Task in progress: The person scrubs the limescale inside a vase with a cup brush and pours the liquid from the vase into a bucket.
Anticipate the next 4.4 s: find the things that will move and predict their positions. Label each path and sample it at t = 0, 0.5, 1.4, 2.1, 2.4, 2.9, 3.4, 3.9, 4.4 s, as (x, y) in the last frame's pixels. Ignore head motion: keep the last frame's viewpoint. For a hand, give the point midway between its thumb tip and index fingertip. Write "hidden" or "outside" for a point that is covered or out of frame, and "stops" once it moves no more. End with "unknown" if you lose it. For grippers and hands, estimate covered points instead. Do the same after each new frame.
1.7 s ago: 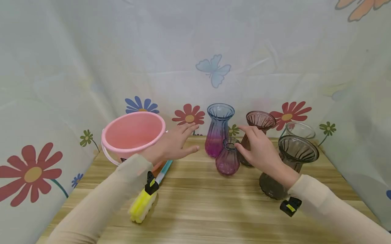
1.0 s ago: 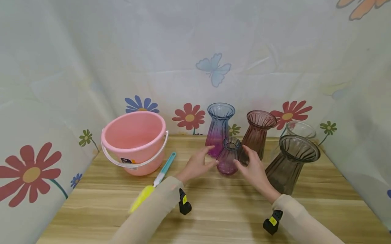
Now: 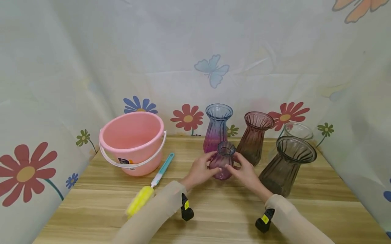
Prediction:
small purple-gray glass vase: (223, 161) (211, 176) (208, 181) stops
yellow sponge cup brush with teal handle: (153, 186) (153, 186) (153, 186) hidden hidden hidden (162, 177) (169, 167) (193, 122)
left hand: (221, 159) (210, 172) (203, 179) (184, 156) (179, 153) (181, 156) (193, 145) (198, 132) (194, 78)
right hand: (230, 158) (218, 170) (216, 178) stops

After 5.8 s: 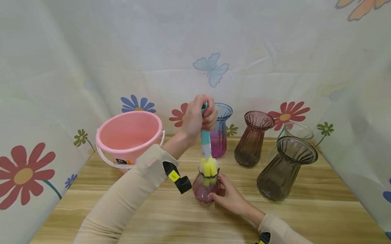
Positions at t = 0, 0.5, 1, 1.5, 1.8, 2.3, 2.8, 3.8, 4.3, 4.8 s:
yellow sponge cup brush with teal handle: (206, 149) (208, 154) (208, 156) (208, 160) (206, 165) (207, 162) (209, 166) (208, 163) (208, 166) (209, 161)
left hand: (209, 108) (213, 114) (213, 118) (212, 124) (210, 132) (214, 127) (215, 133) (214, 130) (214, 133) (214, 127)

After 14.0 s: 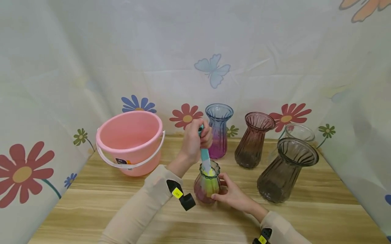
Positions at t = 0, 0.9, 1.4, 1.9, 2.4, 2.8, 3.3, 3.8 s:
yellow sponge cup brush with teal handle: (206, 162) (208, 168) (209, 164) (211, 168) (209, 160) (210, 152) (210, 142) (207, 112)
left hand: (206, 129) (209, 135) (213, 131) (216, 134) (214, 124) (218, 114) (218, 100) (208, 59)

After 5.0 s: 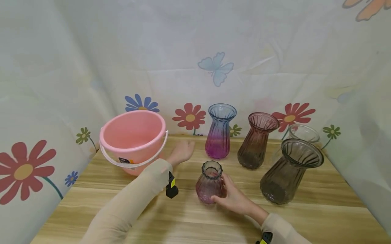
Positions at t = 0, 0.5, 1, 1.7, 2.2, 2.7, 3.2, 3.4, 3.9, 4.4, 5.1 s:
small purple-gray glass vase: (210, 183) (210, 183) (210, 183) (210, 182) (210, 182) (206, 165) (185, 127) (172, 117) (167, 101) (167, 103) (178, 109)
left hand: (195, 146) (191, 155) (189, 159) (198, 150) (161, 138) (105, 124) (108, 131) (109, 132) (109, 133) (109, 133) (120, 120)
right hand: (215, 182) (215, 182) (216, 182) (213, 180) (213, 179) (208, 164) (191, 130) (180, 119) (169, 110) (169, 110) (183, 109)

